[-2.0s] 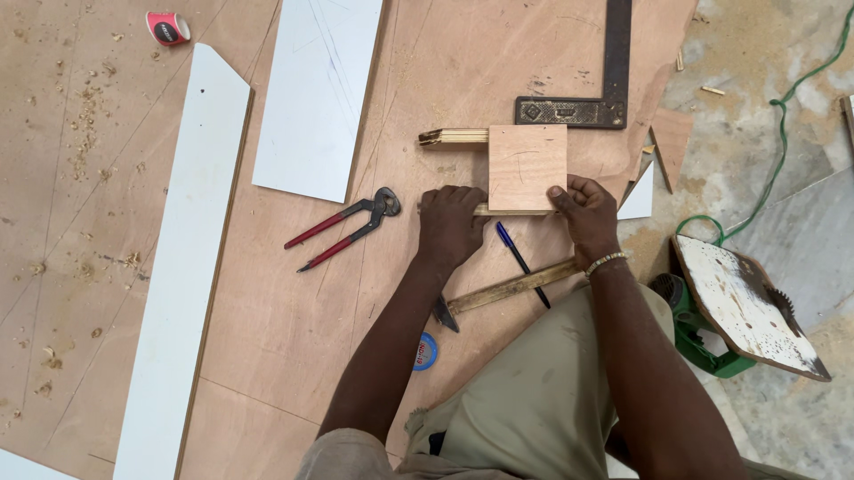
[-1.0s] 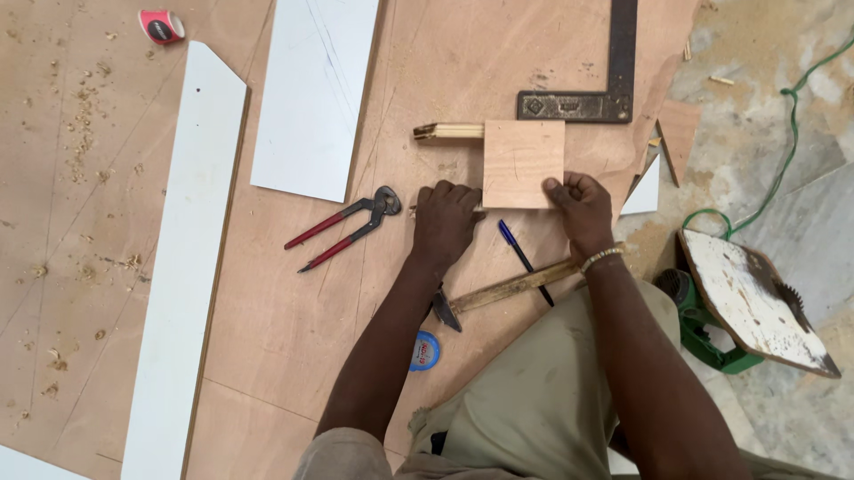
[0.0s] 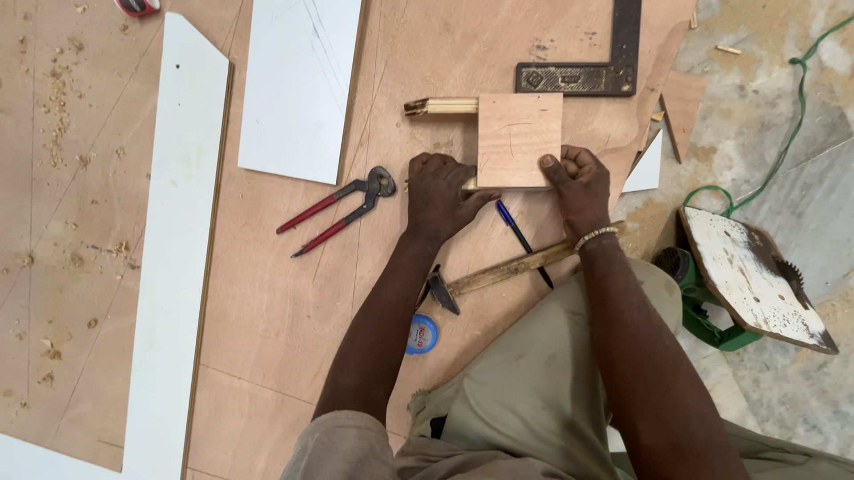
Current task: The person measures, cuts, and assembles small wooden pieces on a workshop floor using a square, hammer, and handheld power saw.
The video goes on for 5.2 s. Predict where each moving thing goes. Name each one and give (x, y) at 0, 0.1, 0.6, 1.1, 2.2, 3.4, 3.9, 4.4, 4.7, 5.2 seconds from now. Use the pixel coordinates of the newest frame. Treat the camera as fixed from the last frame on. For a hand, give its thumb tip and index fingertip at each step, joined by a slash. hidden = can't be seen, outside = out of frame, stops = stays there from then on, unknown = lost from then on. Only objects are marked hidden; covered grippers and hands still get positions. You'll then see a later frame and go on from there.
wooden-handled hammer: (504, 271) (504, 271) (504, 271) (504, 271) (504, 271) (504, 271) (530, 252) (711, 285) (665, 333) outside
left hand: (499, 197)/(475, 174) (499, 196)/(475, 175) (497, 198)/(478, 177) (483, 197)/(468, 173) (480, 186)/(465, 164) (441, 224)/(417, 194) (408, 272)/(401, 262) (410, 328)/(400, 320) (379, 279)/(373, 278) (369, 291)/(363, 288)
right hand: (544, 158)/(549, 153) (543, 159)/(549, 154) (545, 168)/(554, 150) (543, 167)/(548, 149) (548, 162)/(552, 143) (585, 160)/(595, 149) (509, 275)/(503, 256) (709, 308)/(698, 284) (678, 368)/(637, 342) outside/(821, 357)

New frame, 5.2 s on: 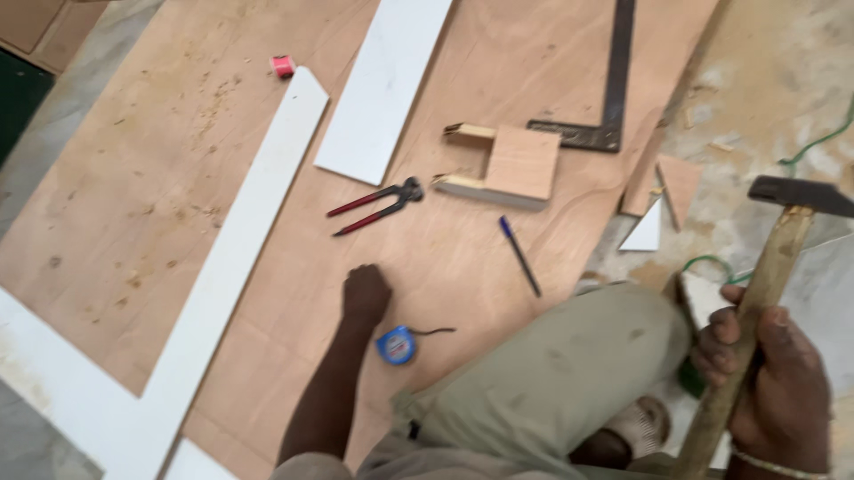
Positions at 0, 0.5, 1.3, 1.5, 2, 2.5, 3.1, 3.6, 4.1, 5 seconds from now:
square plywood panel with attached side strip: (522, 161) (522, 161) (522, 161) (522, 161) (514, 141) (517, 142) (509, 143) (514, 144) (514, 140) (511, 137)
white-faced plywood strip with pointed end: (483, 192) (483, 192) (483, 192) (483, 192) (452, 167) (454, 169) (442, 167) stops
wooden-handled hammer: (761, 300) (715, 385) (526, 307) (529, 294) (546, 228) (528, 244) (535, 259) (515, 219) (517, 232) (522, 232)
left hand: (379, 280)/(375, 277) (518, 308)/(527, 290) (517, 169)/(521, 157) (516, 169)/(522, 154) (516, 172)/(516, 156) (517, 177)/(518, 149) (501, 187)/(504, 162) (502, 181)/(506, 177) (503, 179)/(506, 175) (495, 177)/(499, 175)
right hand: (777, 313)/(730, 307) (692, 415)/(669, 380) (505, 316)/(501, 321) (505, 300)/(502, 306) (511, 268)/(539, 263) (504, 288)/(541, 259) (508, 296)/(550, 277) (494, 272)/(525, 232) (508, 283)/(525, 250) (505, 294)/(534, 254)

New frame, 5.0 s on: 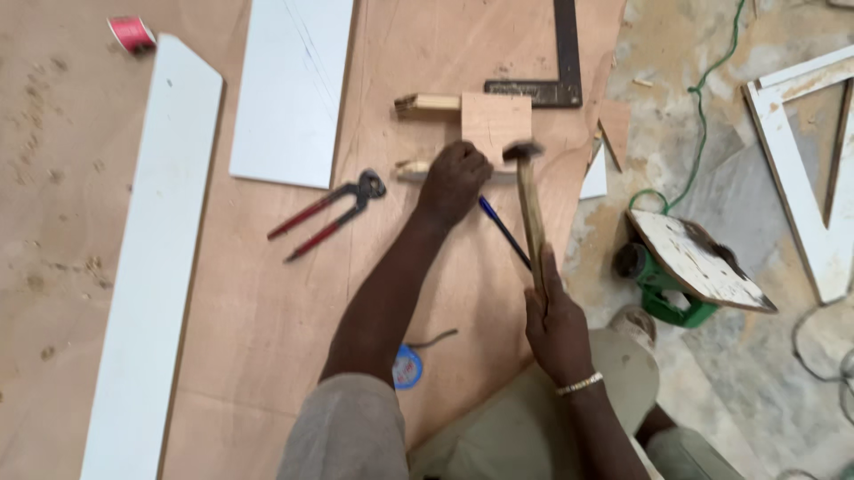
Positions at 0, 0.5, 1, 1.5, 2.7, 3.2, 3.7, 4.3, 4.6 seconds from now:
square plywood panel with attached side strip: (496, 127) (499, 135) (497, 129) (499, 129) (594, 151) (600, 164) (596, 113) stops
white-faced plywood strip with pointed end: (423, 171) (426, 175) (478, 174) (469, 173) (536, 171) (539, 172) (525, 154) stops
wooden-handled hammer: (534, 229) (561, 232) (511, 293) (335, 330) stops
small white-faced triangular plywood piece: (594, 177) (594, 177) (594, 177) (594, 177) (594, 177) (594, 177) (594, 177) (584, 166) (637, 130)
left hand: (486, 174)/(490, 171) (486, 178)/(486, 177) (489, 147)/(474, 132) (488, 143)/(459, 134) (554, 190)/(528, 145) (561, 200)/(517, 138) (476, 273)/(475, 236) (427, 255)/(423, 254) (448, 275)/(429, 251)
right hand: (531, 298)/(551, 250) (544, 296)/(569, 255) (526, 356)/(537, 303) (534, 335)/(532, 297) (648, 211)/(640, 191) (600, 305)/(590, 268) (606, 203)/(608, 193) (556, 204)/(593, 168) (630, 147)/(629, 138)

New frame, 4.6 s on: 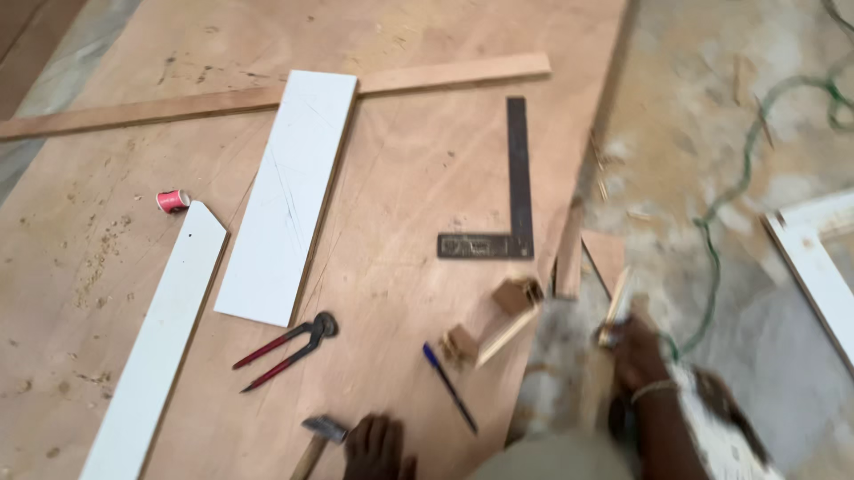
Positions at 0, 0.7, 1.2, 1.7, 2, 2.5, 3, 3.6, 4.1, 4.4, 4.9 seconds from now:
square plywood panel with attached side strip: (506, 331) (506, 331) (506, 331) (506, 331) (499, 303) (500, 306) (501, 305) (497, 305) (501, 304) (503, 302) (505, 310)
white-faced plywood strip with pointed end: (458, 347) (458, 347) (458, 347) (458, 347) (454, 375) (455, 382) (459, 381) (455, 379) stops
small white-faced triangular plywood piece: (615, 304) (451, 438) (476, 390) (466, 340) (464, 339) (466, 342) (469, 342) (470, 337) (472, 335) (474, 334) (479, 332)
left hand: (412, 448)/(394, 418) outside/(466, 408) (477, 399)/(472, 377) (469, 395)/(434, 324) (473, 384)/(453, 332) (471, 382)/(453, 332) (476, 387)/(453, 326) (474, 378)/(451, 324) (479, 379)/(454, 329) stops
right hand: (615, 319)/(615, 309) (472, 449)/(466, 383) (490, 422)/(498, 390) (482, 353)/(474, 322) (477, 355)/(472, 325) (476, 357)/(469, 331) (479, 354)/(472, 327) (478, 352)/(473, 325) (479, 349)/(471, 322) (482, 348)/(475, 319) (519, 354)/(525, 309)

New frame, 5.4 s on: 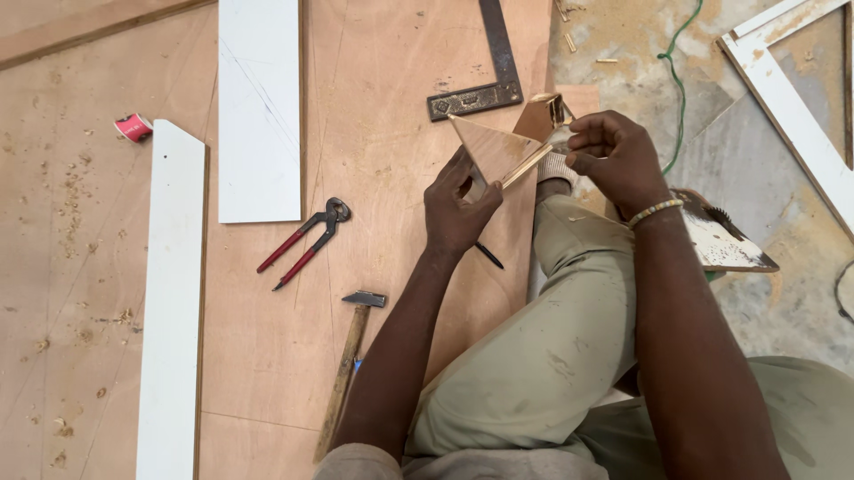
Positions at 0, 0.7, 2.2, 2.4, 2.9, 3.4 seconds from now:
square plywood panel with attached side strip: (528, 160) (524, 176) (455, 146) stops
white-faced plywood strip with pointed end: (470, 189) (474, 168) (372, 205) (372, 205) hidden hidden
small white-faced triangular plywood piece: (492, 149) (544, 102) (417, 217) stops
larger triangular plywood piece: (580, 101) hidden (590, 136) (581, 134) (499, 91) (452, 102)
left hand: (497, 184)/(473, 144) (494, 182)/(479, 141) (370, 269)/(347, 276) (397, 260)/(377, 256) (462, 126)/(459, 114) (415, 139)/(401, 101)
right hand: (571, 159)/(573, 129) (553, 140)/(555, 120) (587, 189)/(609, 168) (606, 157)/(595, 155) (606, 68)/(571, 79) (530, 77)/(531, 55)

